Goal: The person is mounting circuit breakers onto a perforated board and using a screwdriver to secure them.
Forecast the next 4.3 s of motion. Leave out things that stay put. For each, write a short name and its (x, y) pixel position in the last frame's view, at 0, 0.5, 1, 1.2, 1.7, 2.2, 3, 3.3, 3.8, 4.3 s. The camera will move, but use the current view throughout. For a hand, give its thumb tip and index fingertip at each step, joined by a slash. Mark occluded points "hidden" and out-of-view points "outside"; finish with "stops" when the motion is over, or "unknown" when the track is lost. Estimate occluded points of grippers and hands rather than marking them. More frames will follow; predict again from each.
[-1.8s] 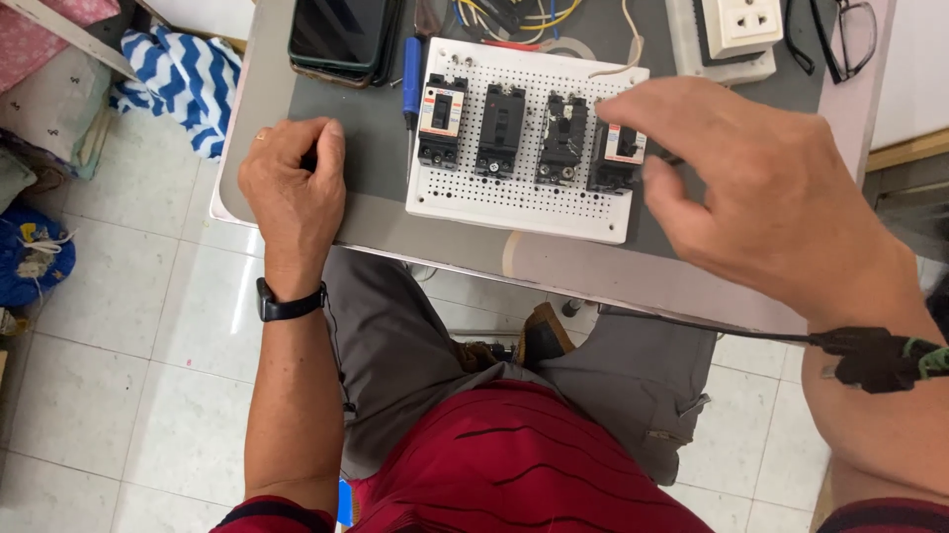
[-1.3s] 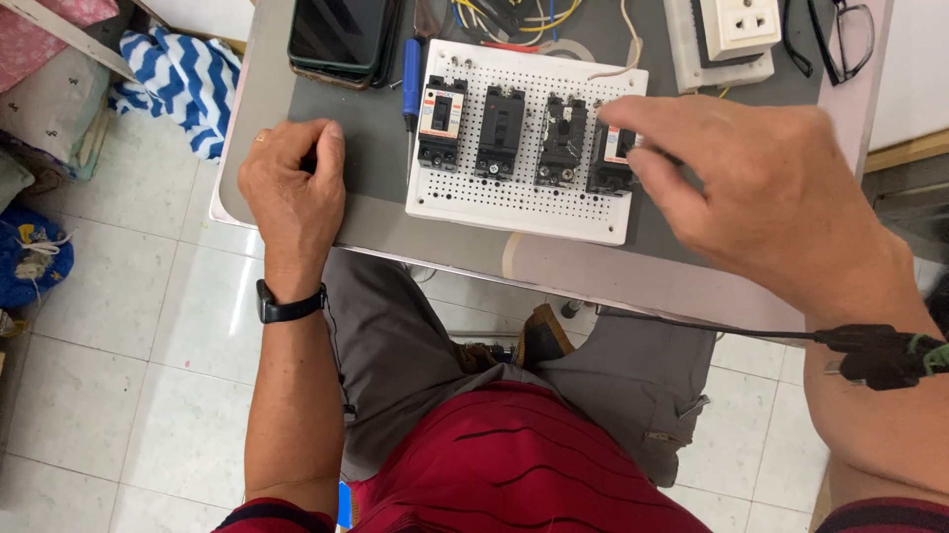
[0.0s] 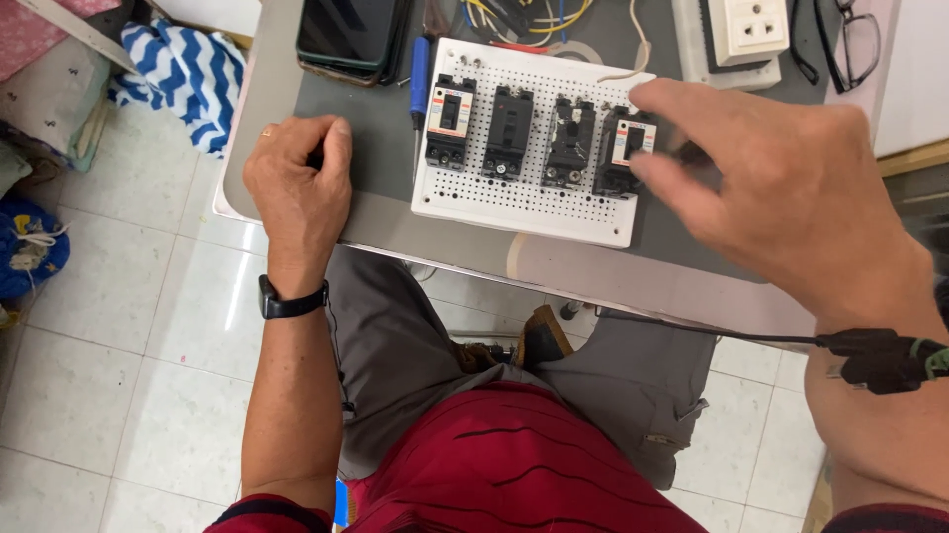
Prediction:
right hand: (644, 156)/(649, 101) (681, 148)/(643, 112) (652, 158)/(629, 106) (688, 142)/(641, 99) (657, 158)/(612, 135) (670, 133)/(646, 118) (678, 166)/(637, 103) (677, 156)/(646, 87) (659, 153)/(636, 115) (695, 161)/(644, 109)

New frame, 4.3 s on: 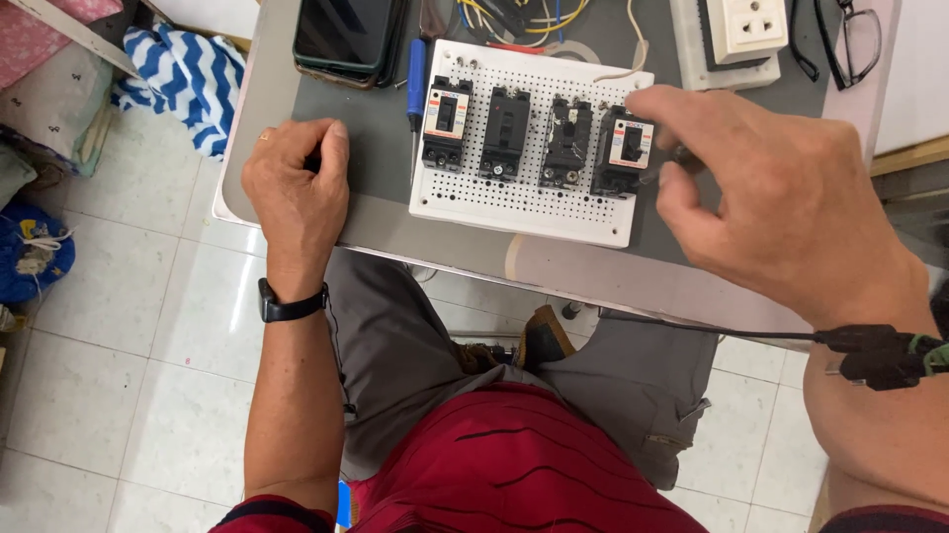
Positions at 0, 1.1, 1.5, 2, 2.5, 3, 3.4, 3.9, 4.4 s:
dark precision screwdriver with blue cap: (675, 157) (686, 160) (690, 162) (687, 150) (700, 153) (701, 148) (702, 154) (710, 139) (698, 153)
right hand: (692, 162)/(640, 110) (649, 161)/(614, 136) (664, 141)/(647, 119) (693, 152)/(653, 92) (658, 131)/(657, 104) (665, 122)/(672, 100) (657, 129)/(666, 124) (678, 118)/(659, 86) (675, 141)/(649, 103)

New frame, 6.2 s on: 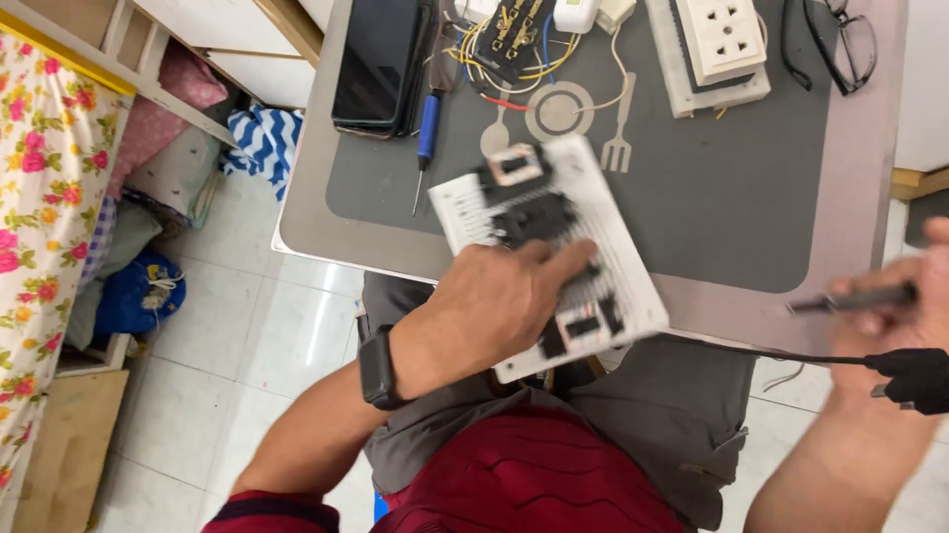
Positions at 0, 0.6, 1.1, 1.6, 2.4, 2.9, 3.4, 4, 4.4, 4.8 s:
white perforated board with circuit breakers: (549, 258) (583, 213) (587, 220) (594, 182) stops
dark precision screwdriver with blue cap: hidden (817, 268) (819, 264) (790, 246) (569, 199) (547, 205) (534, 212) (518, 208) stops
left hand: (550, 281)/(586, 246) (516, 232)/(520, 157) (538, 271)/(543, 183) (485, 186)/(463, 123) (383, 184)/(399, 190) (401, 189)/(413, 206) (426, 199)/(434, 203) (421, 196)/(431, 203) (401, 190)/(422, 211) (401, 192)/(418, 217)

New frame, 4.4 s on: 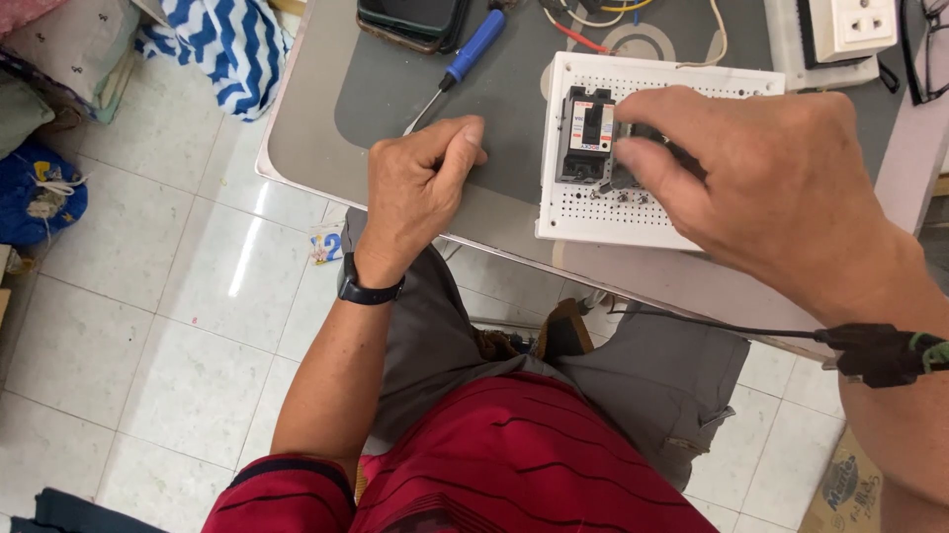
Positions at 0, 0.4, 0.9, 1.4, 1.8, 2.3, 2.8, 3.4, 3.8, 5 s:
dark precision screwdriver with blue cap: (626, 176) (628, 176) (623, 175) (639, 167) (647, 165) (708, 149) (682, 147) (665, 158) (663, 154) (675, 132)
right hand: (628, 155)/(631, 120) (657, 148)/(615, 116) (620, 163)/(623, 123) (639, 171)/(614, 113) (641, 176)/(615, 114) (682, 146)/(677, 90) (682, 130)/(682, 80) (680, 151)/(643, 101) (686, 127)/(682, 86) (626, 114)/(656, 113)

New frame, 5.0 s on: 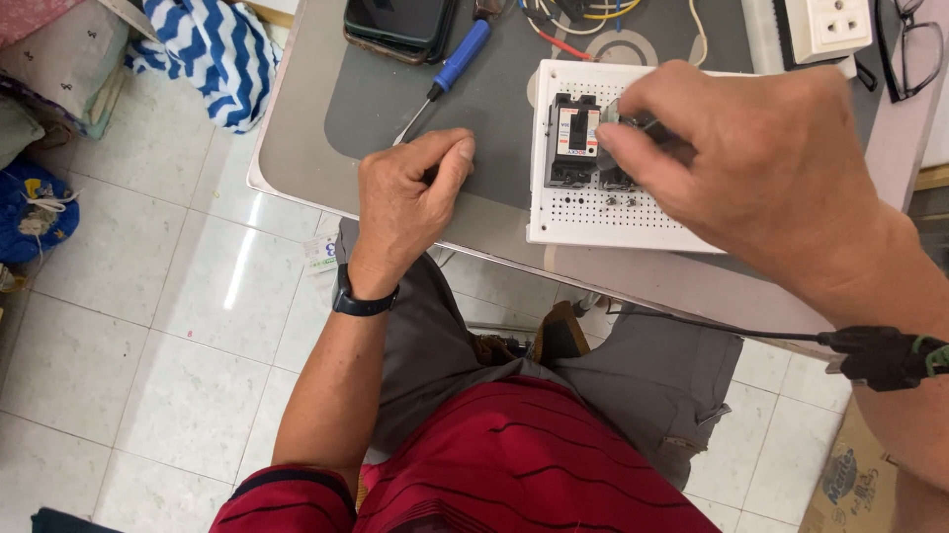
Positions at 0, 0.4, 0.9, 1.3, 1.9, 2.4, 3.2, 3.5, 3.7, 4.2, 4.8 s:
dark precision screwdriver with blue cap: (660, 136) (642, 134) (647, 132) (651, 131) (642, 143) (634, 154) (641, 129) (646, 130) (650, 131) hidden hidden
left hand: (462, 141)/(472, 168) (462, 141)/(473, 169) (463, 139)/(472, 170) (464, 140)/(472, 172) (466, 140)/(475, 169) (465, 141)/(476, 168) (465, 139)/(477, 162) (472, 141)/(485, 153) (469, 141)/(482, 155) (465, 142)/(480, 154) (463, 141)/(480, 141)
right hand: (612, 119)/(641, 118) (614, 131)/(605, 95) (620, 138)/(585, 104) (609, 130)/(605, 99) (596, 128)/(582, 129) (580, 129)/(573, 122) (622, 121)/(586, 90) (629, 144)/(582, 114) (613, 126)/(598, 89) (623, 143)/(580, 116) (617, 141)/(585, 104)

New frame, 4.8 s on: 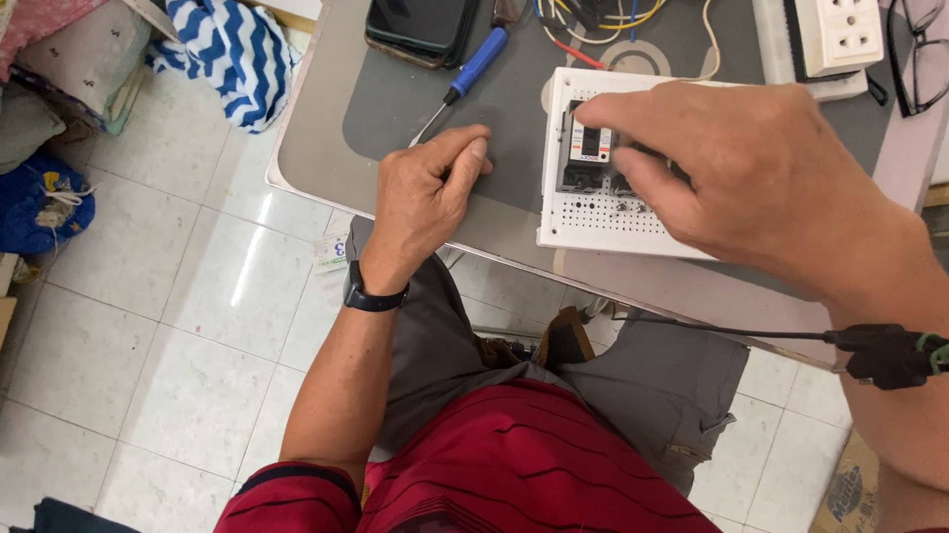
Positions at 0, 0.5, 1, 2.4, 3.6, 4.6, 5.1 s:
dark precision screwdriver with blue cap: hidden (653, 135) hidden (648, 152) (658, 157) (655, 150) (661, 148)
blue-handled screwdriver: (461, 84) (461, 84) (461, 84) (488, 101) (478, 93) (484, 98) (480, 81)
left hand: (476, 144)/(493, 145) (474, 144)/(491, 144) (474, 144)/(490, 147) (465, 131)/(474, 128) (514, 150)/(481, 124) (518, 156)/(485, 132) (529, 146)/(475, 143)
right hand: (627, 148)/(596, 111) (625, 132)/(607, 99) (623, 134)/(588, 109) (622, 134)/(610, 121) (633, 142)/(595, 116) (661, 149)/(608, 107) (630, 141)/(621, 129)

